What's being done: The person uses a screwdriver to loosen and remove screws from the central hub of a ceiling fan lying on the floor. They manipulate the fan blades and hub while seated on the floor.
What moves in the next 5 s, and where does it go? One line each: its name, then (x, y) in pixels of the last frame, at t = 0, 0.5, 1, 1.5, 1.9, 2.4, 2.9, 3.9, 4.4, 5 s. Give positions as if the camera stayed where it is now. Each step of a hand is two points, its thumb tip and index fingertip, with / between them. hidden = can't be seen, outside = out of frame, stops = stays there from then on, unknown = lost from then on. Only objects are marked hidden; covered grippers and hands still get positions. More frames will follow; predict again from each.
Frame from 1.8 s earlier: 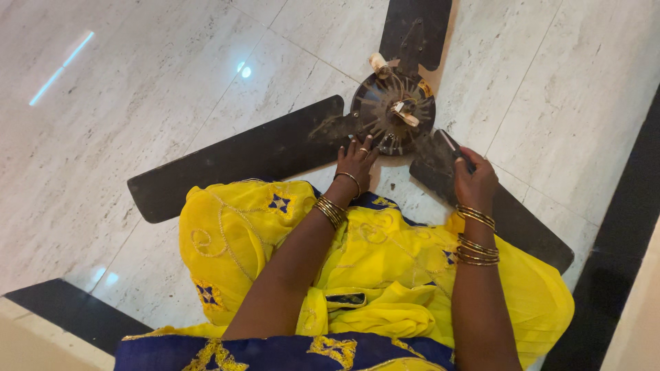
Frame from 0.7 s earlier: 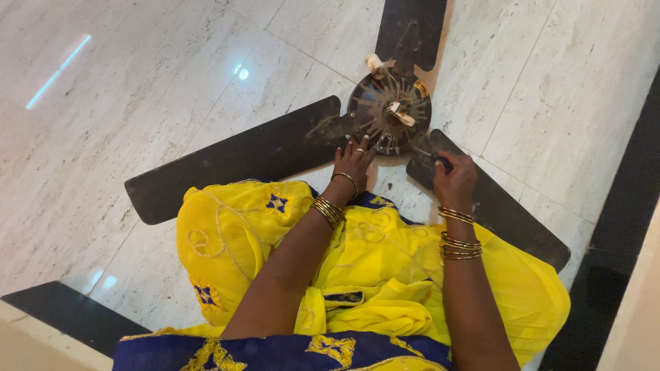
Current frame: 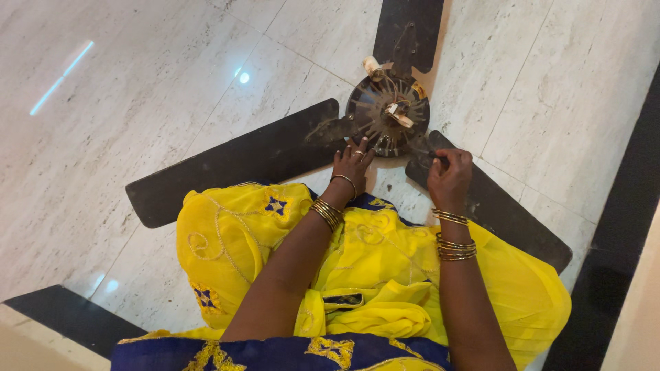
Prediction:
black-handled screwdriver: (433, 155) (432, 154) (434, 155) (436, 153) (440, 156) (446, 156) (444, 156) (430, 155) stops
left hand: (365, 180)/(373, 149) (363, 180)/(372, 150) (362, 179)/(371, 149) (366, 183)/(377, 155) (364, 232)/(358, 223) (373, 269)/(370, 264) (355, 273)/(352, 269) (364, 203)/(369, 174) (363, 202)/(368, 175) (363, 201)/(366, 180)
right hand: (437, 161)/(439, 153) (439, 161)/(440, 148) (442, 164)/(440, 153) (444, 163)/(443, 157) (450, 164)/(449, 154) (453, 159)/(452, 155) (446, 164)/(453, 152) (435, 162)/(435, 153) stops

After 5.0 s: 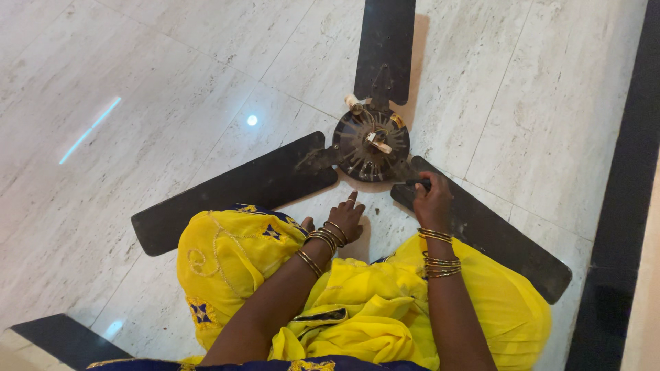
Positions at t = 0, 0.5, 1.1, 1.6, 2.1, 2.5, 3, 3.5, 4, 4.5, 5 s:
right hand: (418, 185)/(424, 175) (412, 179)/(417, 177) (394, 181)/(397, 172) stops

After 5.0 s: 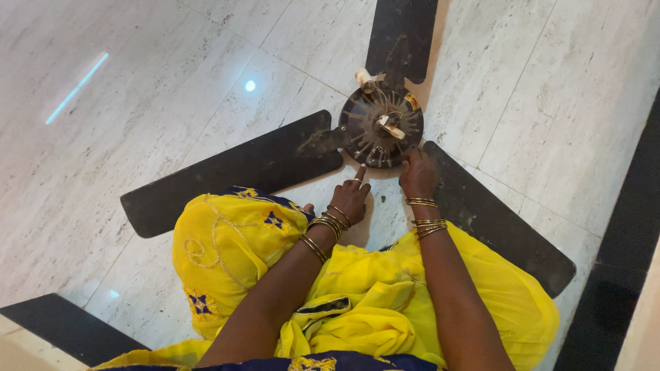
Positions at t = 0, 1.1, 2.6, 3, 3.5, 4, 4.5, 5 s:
black-handled screwdriver: hidden hidden hidden hidden hidden (448, 228) (448, 228) (475, 185)
left hand: (361, 208)/(366, 190) (364, 208)/(369, 187) (356, 213)/(362, 195) (353, 210)/(361, 192) (354, 208)/(360, 192) (358, 206)/(363, 191) (359, 204)/(359, 188) (313, 163)/(307, 150)
right hand: (404, 162)/(408, 156) (385, 199)/(390, 195) (581, 287)/(580, 290) (552, 226)/(556, 229) (475, 187)/(476, 187) (405, 206)/(403, 207) (410, 203)/(405, 200) (465, 174)/(472, 177)

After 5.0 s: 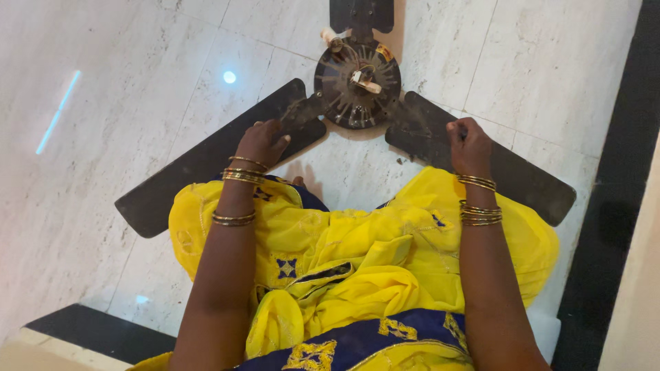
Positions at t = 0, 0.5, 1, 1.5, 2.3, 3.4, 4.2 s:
black-handled screwdriver: (460, 132) (424, 154) (379, 141) (365, 145) (342, 91) (328, 102) (321, 99)
left hand: (291, 138)/(283, 126) (302, 143)/(297, 130) (302, 145)/(296, 132) (299, 132)/(288, 105) (296, 124)/(281, 103) (285, 118)/(267, 103) (282, 118)/(264, 105)
right hand: (449, 122)/(456, 124) (418, 157)/(420, 152) (372, 127)/(377, 128) (357, 145)/(367, 140) (331, 88)/(344, 89) (328, 104)/(329, 94) (325, 104)/(327, 100)

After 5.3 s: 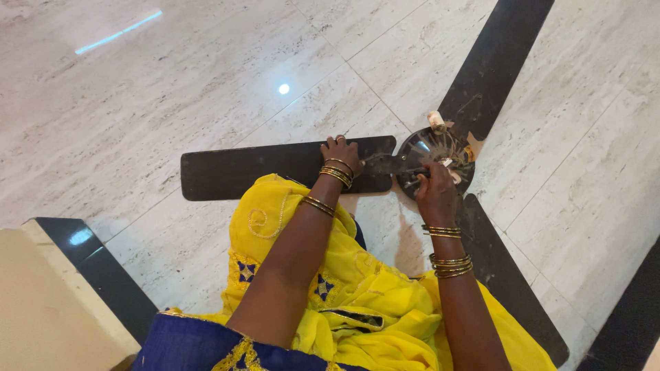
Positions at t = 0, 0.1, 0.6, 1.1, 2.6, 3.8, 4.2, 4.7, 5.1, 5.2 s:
right hand: (421, 177)/(425, 166) (422, 178)/(424, 166) (428, 181)/(425, 167) (428, 181)/(428, 174) (428, 189)/(428, 178) (432, 193)/(428, 181) stops

